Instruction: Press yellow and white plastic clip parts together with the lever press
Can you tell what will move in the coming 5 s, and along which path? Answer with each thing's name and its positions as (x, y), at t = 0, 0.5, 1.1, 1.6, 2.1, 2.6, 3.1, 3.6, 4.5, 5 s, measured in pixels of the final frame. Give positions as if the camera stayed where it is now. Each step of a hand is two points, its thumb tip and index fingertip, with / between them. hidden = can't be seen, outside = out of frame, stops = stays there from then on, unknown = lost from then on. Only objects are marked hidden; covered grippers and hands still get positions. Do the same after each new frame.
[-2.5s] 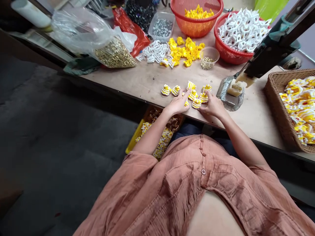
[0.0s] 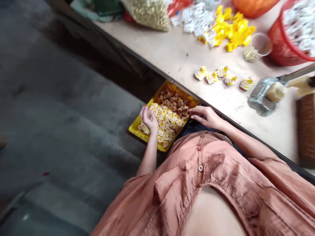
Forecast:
small bunch of yellow and white clips: (233, 78) (229, 79) (239, 74) (181, 110) hidden hidden hidden hidden hidden hidden
pair of yellow and white clips: (206, 75) (206, 75) (206, 75) (206, 75) (206, 75) (206, 75) (182, 110) hidden hidden hidden
left hand: (153, 111)/(149, 106) (222, 87)/(221, 62) (229, 77)/(236, 68) (181, 109)/(180, 106) (175, 90)/(172, 87) (185, 73)/(181, 62) (184, 111)/(185, 103) unknown
right hand: (193, 116)/(188, 113) (229, 88)/(241, 73) (235, 78)/(238, 69) (180, 112)/(180, 105) (170, 102)/(173, 104) (204, 90)/(202, 77) (185, 119)/(186, 115) (193, 111)/(191, 105) (257, 122)/(250, 114) outside

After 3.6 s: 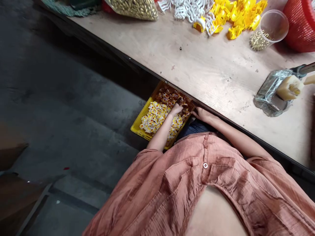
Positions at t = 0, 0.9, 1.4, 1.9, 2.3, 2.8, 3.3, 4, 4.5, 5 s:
yellow and white plastic clip: hidden hidden hidden hidden outside outside (304, 89) (301, 84) stops
right hand: (191, 112)/(189, 105) (260, 129)/(253, 119) outside outside outside (310, 113)/outside (299, 94)/(299, 88) (292, 89)/(292, 82) outside unknown

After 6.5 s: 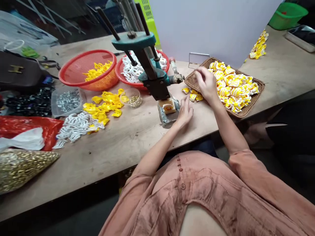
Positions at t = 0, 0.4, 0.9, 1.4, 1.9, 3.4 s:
handful of yellow and white clip parts: (194, 95) (196, 94) (197, 108) (196, 112) (194, 113) (296, 89)
left hand: (191, 107)/(192, 96) (193, 94)/(194, 93) (193, 111)/(194, 105) (195, 119)/(193, 112) (191, 122)/(190, 116) (239, 92)/(237, 88)

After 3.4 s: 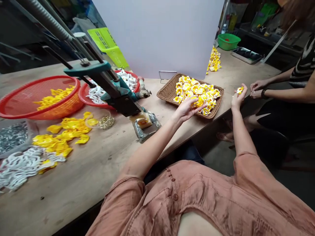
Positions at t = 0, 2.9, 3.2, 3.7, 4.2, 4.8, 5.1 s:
press lever with red knob: (142, 85) (142, 85) (142, 85) (151, 85) (147, 85) (144, 86) (144, 86)
yellow and white plastic clip: (143, 122) (143, 125) (143, 124) (143, 124) (143, 124) (130, 136) (109, 151)
handful of yellow and white clip parts: (240, 90) (226, 92) stops
left hand: (200, 99)/(197, 97) (144, 126)/(140, 122) (150, 137)/(132, 127) (155, 136)/(129, 130) (147, 133)/(135, 127) (128, 135)/(129, 133) (108, 156)/(105, 149)

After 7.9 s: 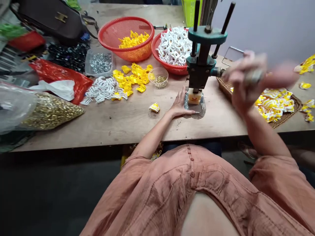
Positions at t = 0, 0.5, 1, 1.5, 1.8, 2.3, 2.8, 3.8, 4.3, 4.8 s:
press lever with red knob: (253, 76) (229, 65) (216, 59) (216, 59) (216, 59) (216, 59) (216, 59) (216, 59) (216, 59) (231, 39)
yellow and white plastic clip: (194, 99) (194, 99) (195, 102) (195, 119) (183, 117) (167, 109) (173, 107) stops
yellow and white plastic clip: hidden hidden hidden hidden hidden hidden (256, 74) (194, 101) stops
left hand: (194, 115)/(185, 88) (194, 104)/(188, 93) unknown

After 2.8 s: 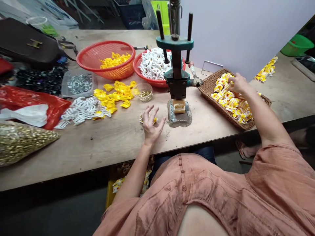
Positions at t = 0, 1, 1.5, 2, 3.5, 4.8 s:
press lever with red knob: (193, 71) (193, 71) (193, 71) (200, 57) (193, 72) (193, 72)
yellow and white plastic clip: (230, 81) (180, 110) (180, 107) (180, 109) (150, 119) (152, 131)
left hand: (164, 118)/(158, 108) (179, 113)/(177, 108) (177, 109)/(176, 106) (183, 124)/(170, 98) (157, 118)/(155, 113) (181, 111)/(176, 107)
right hand: (224, 80)/(229, 84) (183, 112)/(182, 108) (182, 109)/(181, 108) (210, 37)/(196, 49) (213, 94)/(215, 93) (183, 111)/(182, 108)

